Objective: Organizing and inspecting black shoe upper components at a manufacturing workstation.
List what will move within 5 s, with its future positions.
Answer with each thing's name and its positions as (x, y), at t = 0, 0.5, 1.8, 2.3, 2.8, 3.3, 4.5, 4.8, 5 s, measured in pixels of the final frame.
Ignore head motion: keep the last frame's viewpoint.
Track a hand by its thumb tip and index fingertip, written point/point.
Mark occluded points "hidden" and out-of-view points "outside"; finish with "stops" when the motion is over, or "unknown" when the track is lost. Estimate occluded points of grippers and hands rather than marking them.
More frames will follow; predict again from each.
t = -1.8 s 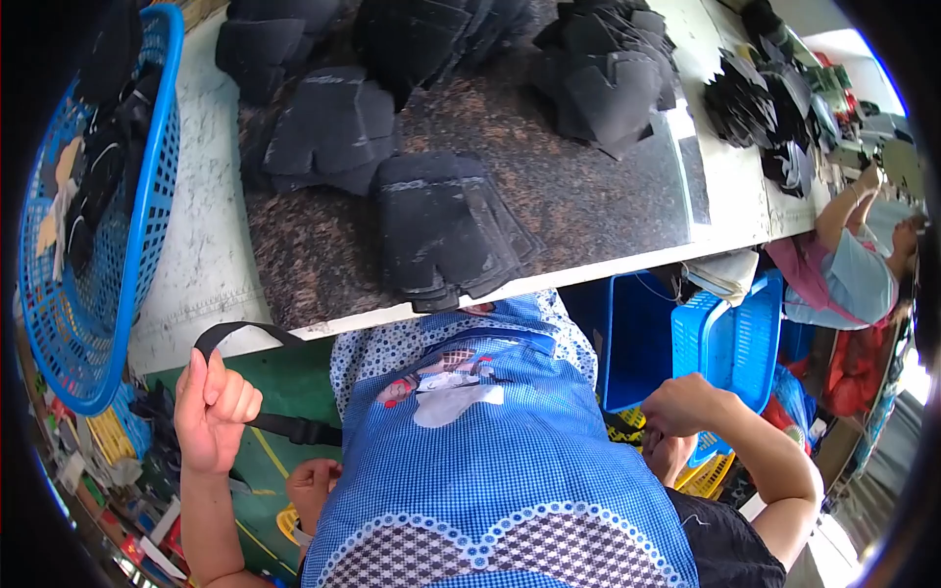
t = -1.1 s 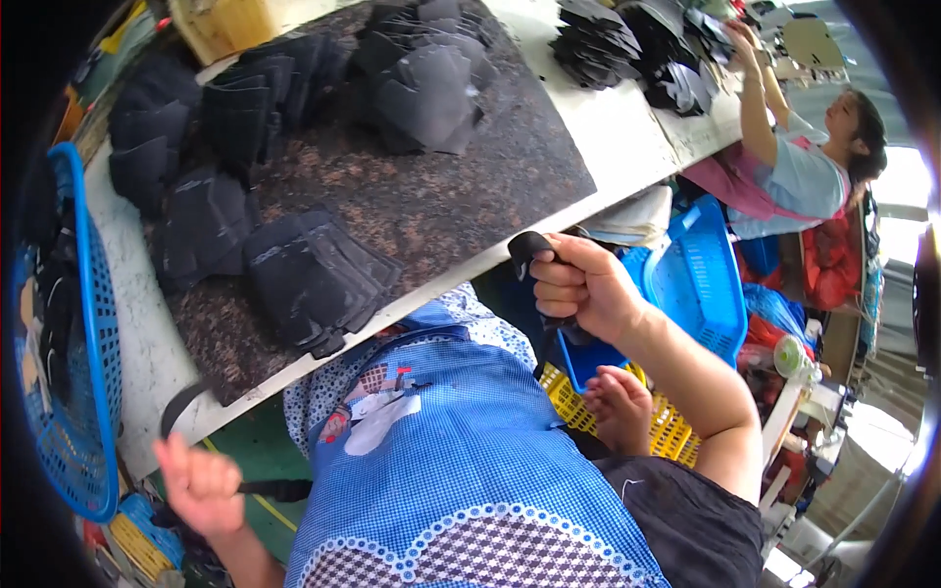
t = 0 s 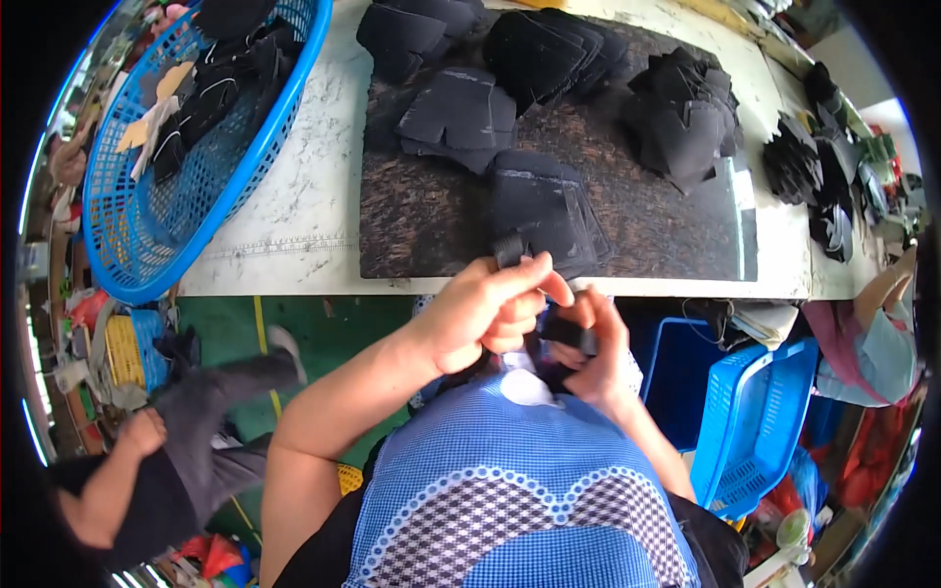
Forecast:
left hand: (544, 259)/(562, 302) (609, 405)/(607, 395) (587, 302)/(543, 324) (458, 412)/(455, 395) (422, 387)/(429, 364) (438, 373)/(451, 350) (475, 349)/(476, 371) (493, 361)/(485, 382) (498, 368)/(479, 386)
right hand: (597, 286)/(588, 321) (737, 254)/(709, 299) (513, 370)/(501, 356) (495, 335)/(486, 352) (620, 319)/(564, 330) (552, 320)/(547, 317) (500, 375)/(499, 374) (535, 349)/(536, 325) (537, 349)/(535, 326)

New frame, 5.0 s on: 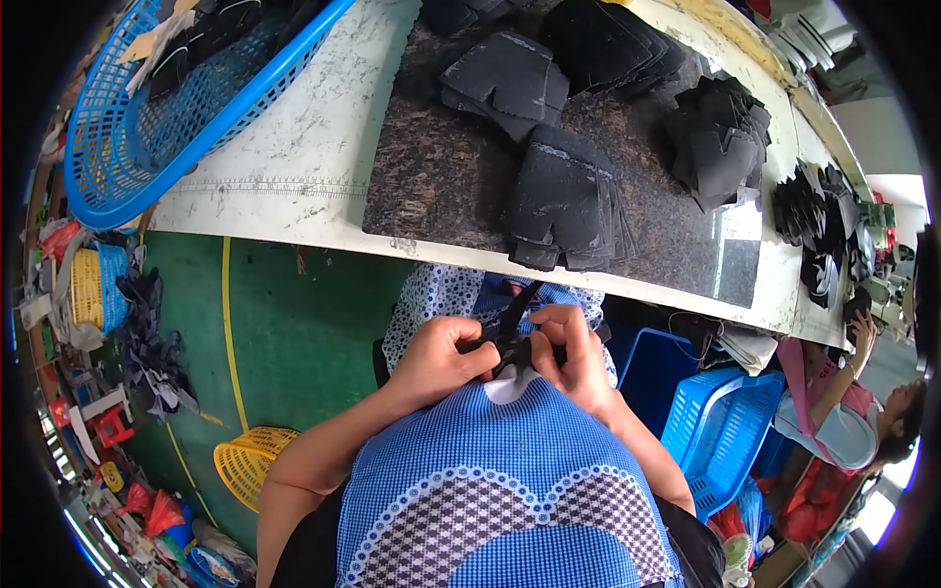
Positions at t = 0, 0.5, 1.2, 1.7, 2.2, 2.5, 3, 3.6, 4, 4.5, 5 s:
stack of grey reinforcement pieces: (719, 141) (719, 141) (719, 141) (719, 141) (719, 141) (719, 141) (719, 141) (724, 155) (714, 165) (729, 168) (735, 184)
grey notched reinforcement piece: hidden hidden hidden hidden hidden hidden hidden hidden hidden (763, 181) (828, 234)
left hand: (493, 352)/(470, 367) (488, 379)/(493, 359) (427, 387)/(441, 366) (527, 283)/(562, 242) (536, 286)/(569, 256) (499, 241)/(503, 197) (691, 145)/(726, 101) (668, 186)/(740, 122) (711, 148)/(683, 164) (703, 194)/(733, 150) (719, 200)/(744, 147)
right hand: (538, 338)/(541, 315) (508, 355)/(504, 339) (592, 387)/(596, 378) (638, 279)/(643, 263) (588, 295)/(598, 240) (635, 251)/(649, 218) (698, 191)/(749, 167) (775, 188)/(744, 161) (767, 224)/(785, 191) (717, 213)/(744, 200) (823, 260)/(813, 256)

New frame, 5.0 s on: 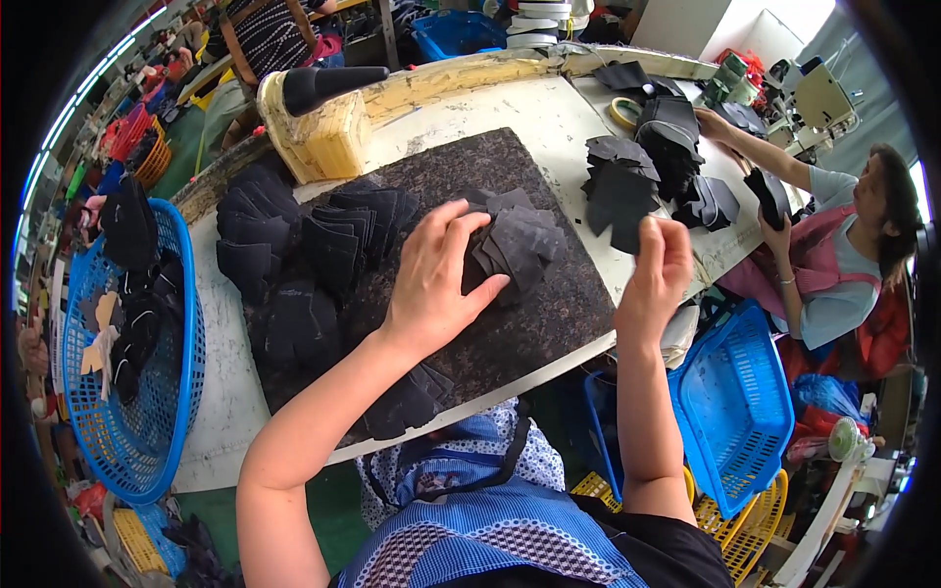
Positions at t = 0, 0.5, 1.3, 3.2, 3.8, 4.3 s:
grey notched reinforcement piece: (622, 203) (448, 485) (406, 390) (401, 383) stops
left hand: (502, 277)/(482, 220) (437, 493)/(420, 496) (398, 399)/(386, 419) (378, 557)/(352, 543) unknown
right hand: (648, 221)/(638, 226) (467, 477)/(482, 479) (424, 375)/(442, 377) (857, 401)/(869, 409) (374, 504)/(325, 478) (302, 437)/(292, 434)

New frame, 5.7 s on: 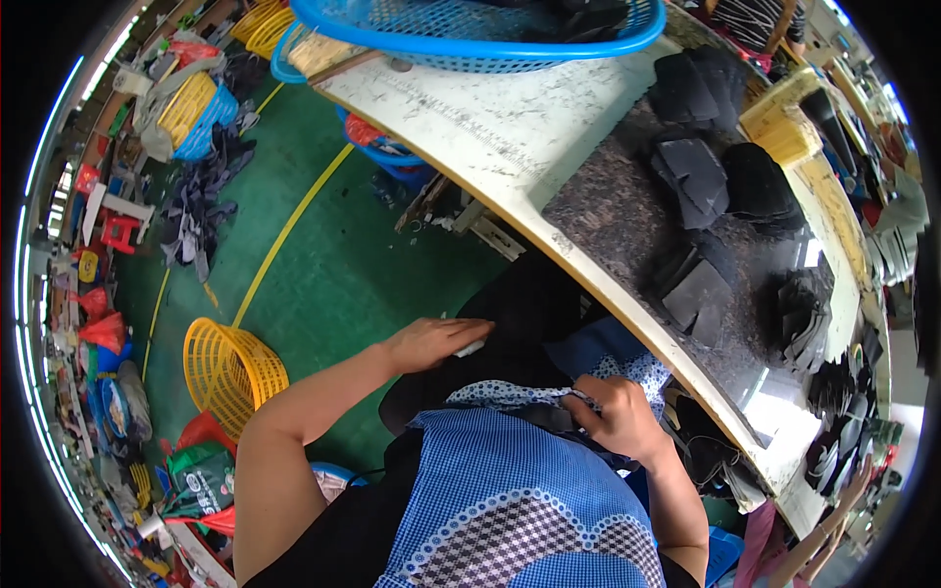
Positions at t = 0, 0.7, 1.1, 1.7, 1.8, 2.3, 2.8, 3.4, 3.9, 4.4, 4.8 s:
grey notched reinforcement piece: (698, 301) (698, 301) (698, 301) (689, 312) (691, 313) (721, 285) (721, 285) hidden hidden hidden hidden
grey notched reinforcement piece: hidden hidden hidden hidden hidden hidden hidden hidden (795, 320) (798, 331) (625, 402)
black shoe upper piece: (691, 179) (691, 179) (691, 179) (691, 179) (691, 179) (692, 171) (796, 229) (716, 303) stops
left hand: (447, 352)/(490, 335) (519, 305)/(540, 297) (416, 329)/(430, 320) (652, 336)/(704, 292) (655, 331)/(705, 282) (626, 237)/(644, 213) (677, 209)/(694, 191) (791, 338)/(817, 311) (768, 317)/(803, 291) (771, 325)/(809, 303) (621, 394)/(621, 377)
right hand: (574, 407)/(578, 403) (662, 388)/(671, 378) (700, 378)/(718, 360) (642, 375)/(677, 340) (642, 384)/(675, 350) (684, 206)/(700, 196) (791, 284)/(800, 271) (797, 354)/(810, 350) (794, 341)/(805, 339) (799, 369)/(810, 362) (636, 425)/(632, 416)

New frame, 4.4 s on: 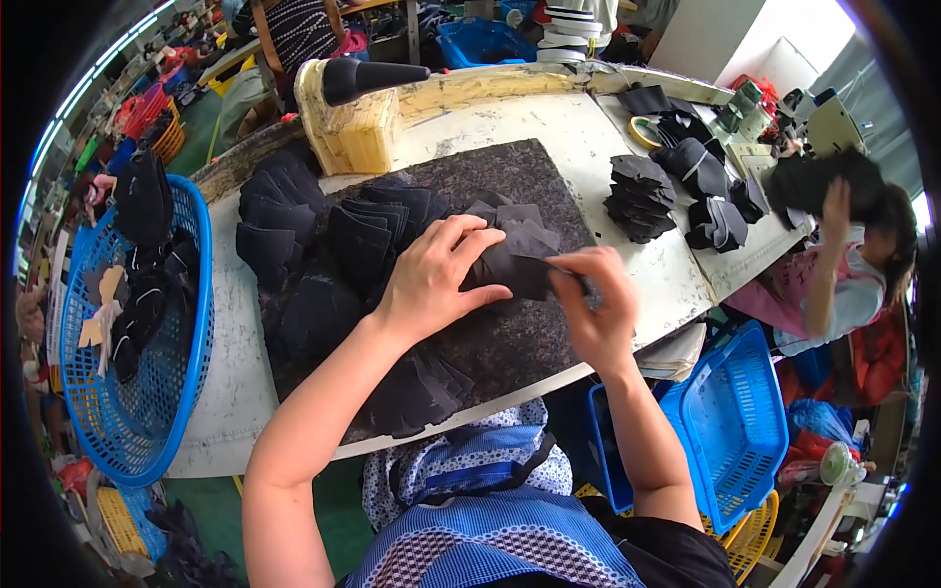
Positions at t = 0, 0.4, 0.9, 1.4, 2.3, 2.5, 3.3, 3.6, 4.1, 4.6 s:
grey notched reinforcement piece: (515, 270) (465, 481) (412, 388) (414, 370) (406, 390) (406, 390) (406, 390) hidden hidden hidden
grey notched reinforcement piece: hidden hidden hidden hidden hidden hidden hidden hidden (514, 249) (622, 228)
black shoe upper piece: (316, 316) (316, 316) (316, 316) (316, 316) (300, 297) (309, 310) (279, 249) (406, 393) stops
left hand: (499, 287)/(501, 230) (447, 491)/(436, 481) (395, 388)/(387, 400) (445, 430)/(429, 381) (342, 340)/(335, 319) (355, 396)/(344, 385) (349, 364)/(328, 334) (310, 351)/(313, 331) (484, 329)/(489, 299) (496, 328)/(491, 277)
right hand: (562, 278)/(560, 265) (486, 486)/(482, 479) (434, 391)/(454, 401) (438, 386)/(469, 372) (333, 296)/(335, 281) (377, 293)/(377, 277) (338, 259)/(325, 243) (469, 412)/(449, 392) (506, 266)/(527, 254) (636, 228)/(639, 223)

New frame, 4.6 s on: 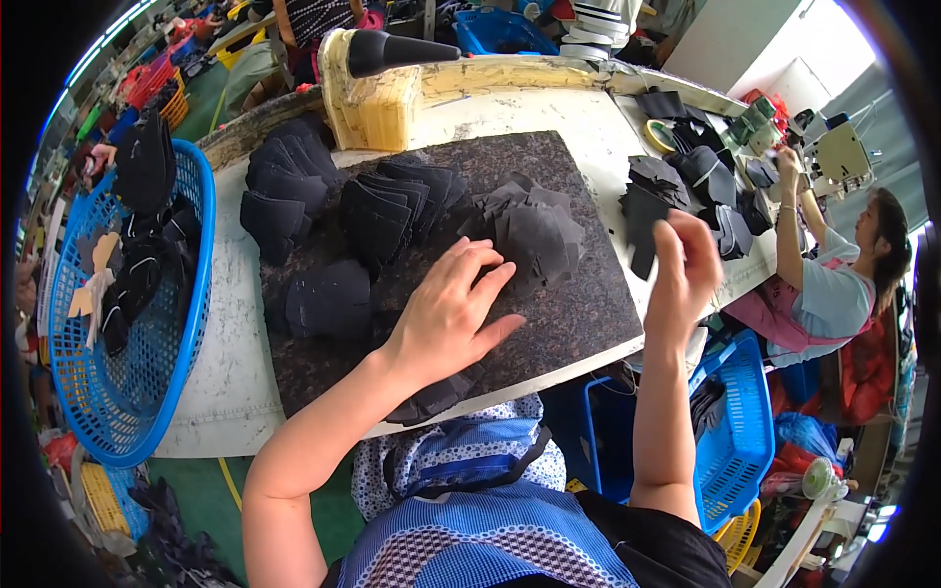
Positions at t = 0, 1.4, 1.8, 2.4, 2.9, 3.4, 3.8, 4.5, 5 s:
grey notched reinforcement piece: (644, 228) (428, 361) (423, 368) (423, 368) (423, 368) hidden hidden hidden hidden
grey notched reinforcement piece: hidden hidden hidden hidden hidden hidden (529, 240) (507, 410) (411, 356)
black shoe upper piece: (328, 300) (328, 300) (319, 299) (330, 295) (401, 165) (396, 331) stops
left hand: (511, 317)/(511, 265) (413, 386)/(423, 369) (259, 356)/(250, 342) (313, 311)/(296, 294) (312, 318)/(299, 302) (472, 312)/(472, 271) (506, 226)/(502, 206) (491, 436)/(478, 418) (390, 368)/(390, 383)
right hand: (657, 228)/(660, 224) (445, 377)/(478, 360) (358, 316)/(352, 298) (347, 325)/(344, 298) (425, 176)/(423, 171) (565, 238)/(564, 195) (554, 239)/(550, 223) (506, 393)/(501, 371) (443, 358)/(469, 372)

